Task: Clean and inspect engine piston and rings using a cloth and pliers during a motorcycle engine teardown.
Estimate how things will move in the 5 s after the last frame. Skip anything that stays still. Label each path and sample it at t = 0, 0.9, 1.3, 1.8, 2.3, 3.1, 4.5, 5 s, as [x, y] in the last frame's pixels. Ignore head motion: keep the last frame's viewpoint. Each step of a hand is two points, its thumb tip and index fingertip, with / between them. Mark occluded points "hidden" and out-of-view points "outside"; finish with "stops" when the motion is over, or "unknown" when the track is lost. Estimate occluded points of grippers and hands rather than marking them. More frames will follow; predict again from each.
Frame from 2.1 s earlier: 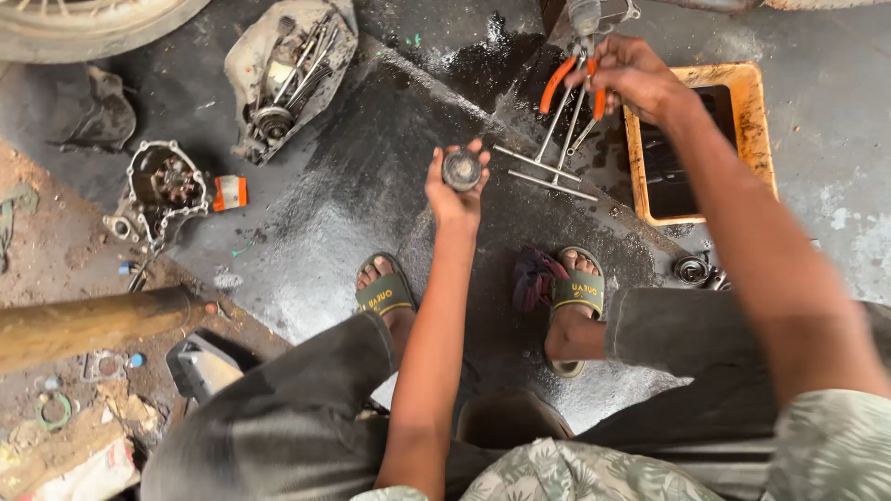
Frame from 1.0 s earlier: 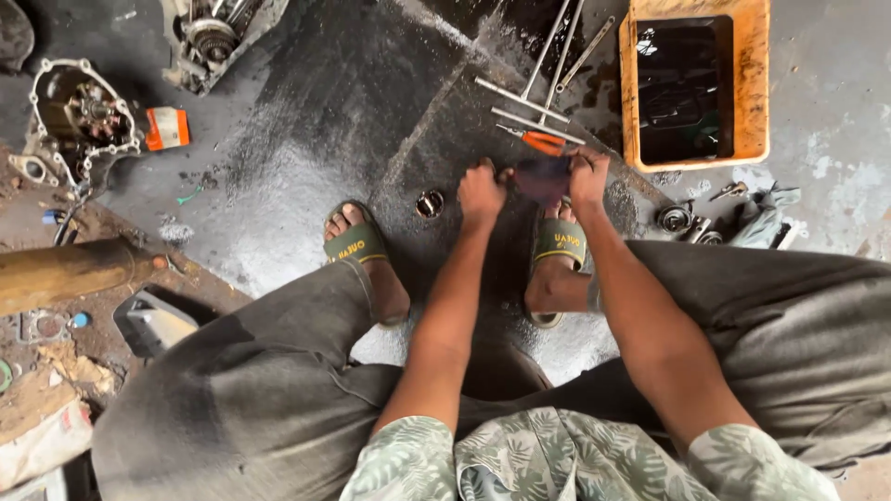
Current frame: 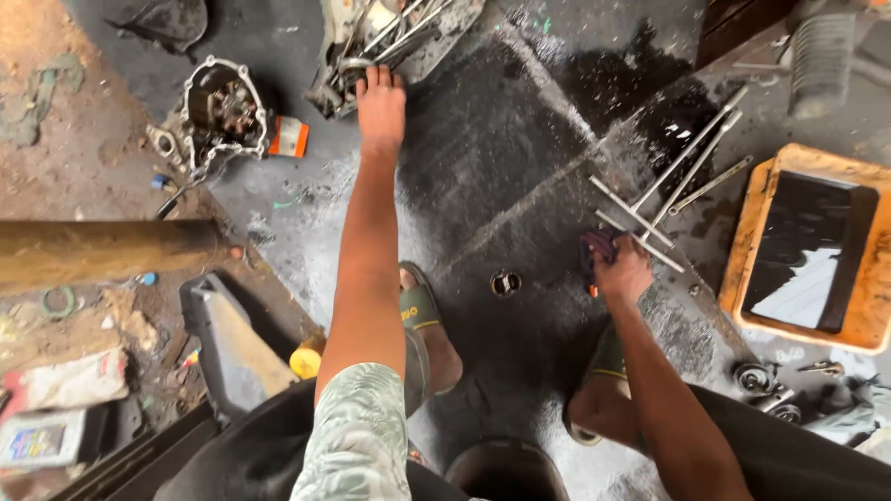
orange-handled pliers: [593, 288] [593, 288] [593, 288] [593, 288] [593, 288] [593, 288] [580, 301] [639, 283]
maroon and navy cloth: [599, 253] [597, 259] [597, 258] [595, 256] [585, 271] [585, 285] [554, 240] [557, 227]
grey tray of bolts and engine parts: [394, 39] [504, 166] [493, 171] stops
engine cover with stator coil: [220, 114] [220, 114] [204, 107] [285, 122] [372, 181] stops
small orange and white box: [288, 136] [288, 136] [288, 136] [343, 142] [423, 194] stops
left hand: [395, 91]/[392, 78] [522, 220]/[508, 206] [265, 125]/[238, 109] [345, 148]/[320, 129] [453, 194]/[445, 171] [543, 275]/[544, 267] [542, 204]/[528, 203] [521, 176]/[533, 176]
right hand: [595, 250]/[615, 241] [599, 252]/[621, 245] [600, 255]/[620, 247] [590, 250]/[613, 242] [576, 277]/[604, 246] [576, 284]/[589, 268] [568, 276]/[577, 271] [631, 221]/[628, 215]

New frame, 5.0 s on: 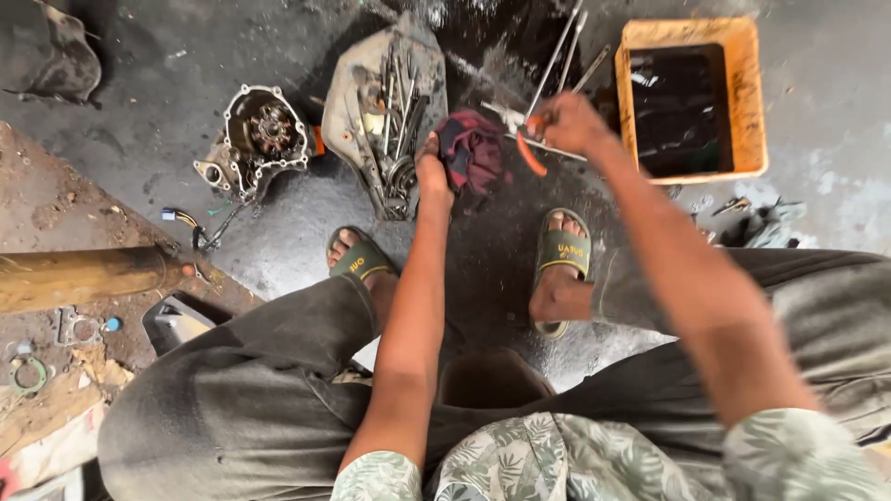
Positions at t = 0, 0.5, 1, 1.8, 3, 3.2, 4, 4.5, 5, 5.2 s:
orange-handled pliers: [522, 132] [541, 58] [563, 140] [609, 72] [581, 51] [572, 50] [543, 85] [529, 118] [552, 111] [537, 102]
maroon and navy cloth: [471, 153] [517, 68] [502, 53] [549, 63] [529, 74] [529, 65] [480, 72] [479, 65] [505, 50] [464, 50]
left hand: [432, 131]/[444, 130] [500, 55]/[509, 41] [483, 32]/[488, 16] [585, 101]/[581, 101] [476, 57]/[515, 44] [518, 62]/[531, 45] [449, 48]/[485, 39] [430, 41]/[458, 38] [438, 36]/[487, 10] [421, 27]/[460, 3]
right hand: [533, 127]/[530, 124] [546, 83]/[541, 85] [531, 93]/[520, 104] [564, 60]/[561, 41] [561, 100]/[567, 93] [552, 103]/[562, 99] [526, 134]/[551, 136] [520, 147]/[538, 152] [548, 92]/[545, 137] [525, 96]/[531, 140]

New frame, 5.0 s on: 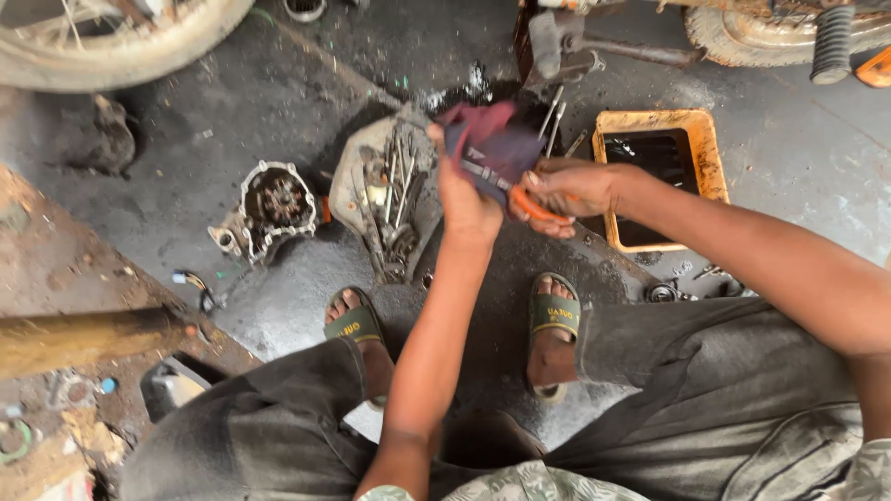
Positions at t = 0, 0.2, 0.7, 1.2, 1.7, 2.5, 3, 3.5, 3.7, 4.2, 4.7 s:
orange-handled pliers: [529, 203] [513, 197] [529, 158] [520, 94] [472, 165] [503, 156] [492, 175] [504, 159] [495, 162] [470, 136] [489, 153]
maroon and navy cloth: [490, 145] [458, 143] [406, 143] [517, 138] [504, 147] [510, 146] [506, 163] [525, 155] [518, 144] [533, 155] [517, 146]
left hand: [434, 133]/[475, 114] [419, 126]/[452, 109] [337, 115]/[373, 109] [528, 162]/[524, 131] [434, 138]/[465, 127] [476, 140]/[490, 130] [473, 131]/[490, 142] [468, 125]/[484, 134] [491, 133]/[498, 135] [444, 113]/[448, 105] [485, 125]/[484, 120]
right hand: [527, 182]/[527, 218] [508, 185]/[514, 220] [538, 137]/[545, 196] [517, 116]/[508, 111] [565, 63]/[531, 81] [501, 134]/[496, 148] [490, 145]/[495, 158] [510, 145]/[523, 153] [503, 147]/[522, 156] [515, 132]/[538, 156] [497, 125]/[508, 118]

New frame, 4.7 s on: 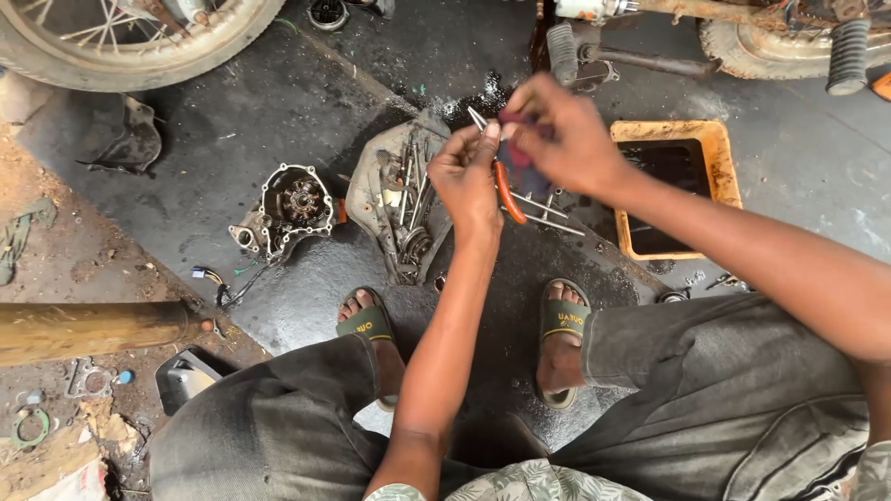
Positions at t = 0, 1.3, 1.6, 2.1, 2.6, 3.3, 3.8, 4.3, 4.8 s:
metal engine piston: [440, 283] [440, 283] [440, 283] [440, 283] [440, 283] [440, 283] [456, 261] [481, 170] [490, 153]
orange-handled pliers: [498, 156] [525, 143] [479, 132] [481, 164] [462, 206] [513, 271] [532, 207] [564, 203] [561, 217]
maroon and navy cloth: [525, 146] [507, 199] [498, 201] [505, 156] [559, 216] [545, 276] stops
left hand: [494, 128]/[494, 123] [489, 136]/[502, 126] [444, 127]/[449, 123] [473, 144]/[469, 136] [448, 202]/[447, 197] [500, 249]/[496, 249] [463, 264]/[452, 253] [450, 139]/[476, 138] [454, 137]/[489, 149]
right hand: [506, 128]/[517, 121] [499, 174]/[489, 161] [507, 180]/[509, 167] [522, 145]/[519, 117] [577, 218]/[554, 202] [511, 274]/[503, 261] [520, 230]/[531, 228] [561, 240]/[557, 234] [552, 240]/[568, 261]

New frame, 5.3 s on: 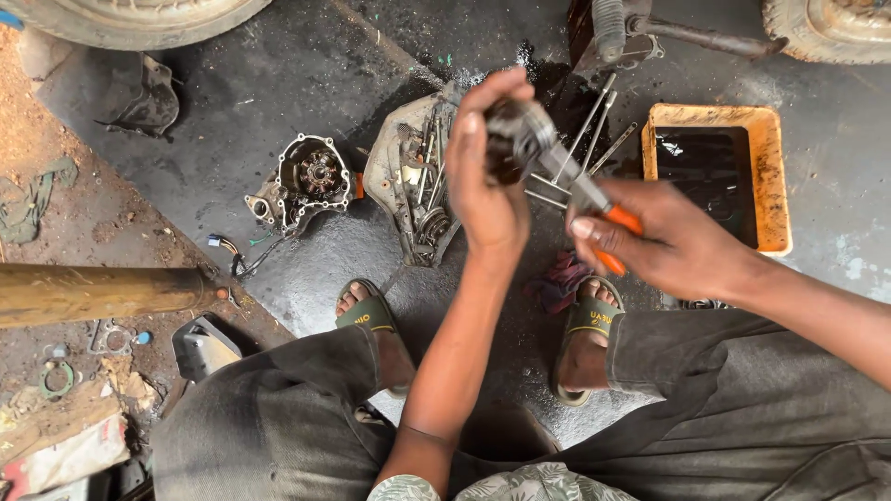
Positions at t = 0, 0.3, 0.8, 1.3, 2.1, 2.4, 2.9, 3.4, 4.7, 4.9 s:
metal engine piston: [512, 139] [578, 122] [642, 100] [634, 105] [558, 157] [570, 158] [568, 159] [547, 155] [595, 147] [596, 147]
orange-handled pliers: [594, 203] [661, 112] [683, 97] [663, 107] [612, 213] [606, 211] [605, 211] [603, 206] [602, 229] [603, 229]
left hand: [473, 119]/[521, 102] [531, 123]/[560, 86] [569, 137]/[567, 96] [551, 131]/[561, 93] [490, 119]/[546, 143] [504, 123]/[554, 149] [505, 124]/[553, 147] [481, 121]/[532, 136] [533, 133]/[568, 162] [534, 135]/[569, 164]
right hand: [575, 229]/[578, 237] [590, 170]/[629, 121] [634, 137]/[651, 103] [612, 148]/[633, 125] [594, 240]/[605, 226] [598, 242]/[613, 219] [603, 240]/[621, 219] [603, 232]/[609, 205] [589, 233]/[571, 243] [598, 237]/[571, 241]

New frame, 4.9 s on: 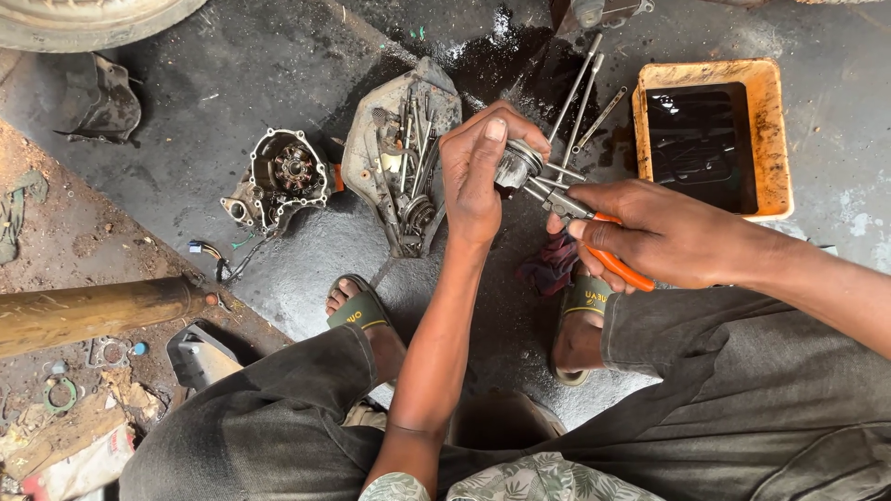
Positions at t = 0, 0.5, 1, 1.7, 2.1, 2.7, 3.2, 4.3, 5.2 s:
metal engine piston: [517, 164] [517, 165] [468, 142] [512, 161] [515, 161] [510, 157] [506, 159] [506, 161] [517, 156]
orange-handled pliers: [581, 216] [578, 217] [590, 159] [589, 147] [684, 141] [635, 152] [575, 146] [579, 181] [632, 143]
left hand: [496, 122]/[539, 149] [499, 121]/[540, 150] [428, 99]/[468, 108] [460, 121]/[511, 125] [475, 122]/[505, 129] [474, 128]/[500, 127] [472, 131]/[490, 129] [473, 138]/[489, 140] [488, 131]/[502, 130]
right hand: [575, 225]/[549, 229] [566, 227]/[550, 231] [571, 190]/[555, 192] [561, 168]/[562, 144] [634, 168]/[636, 114] [579, 167]/[605, 127] [569, 143]/[585, 117] [566, 189]/[591, 157] [607, 150]/[645, 118]

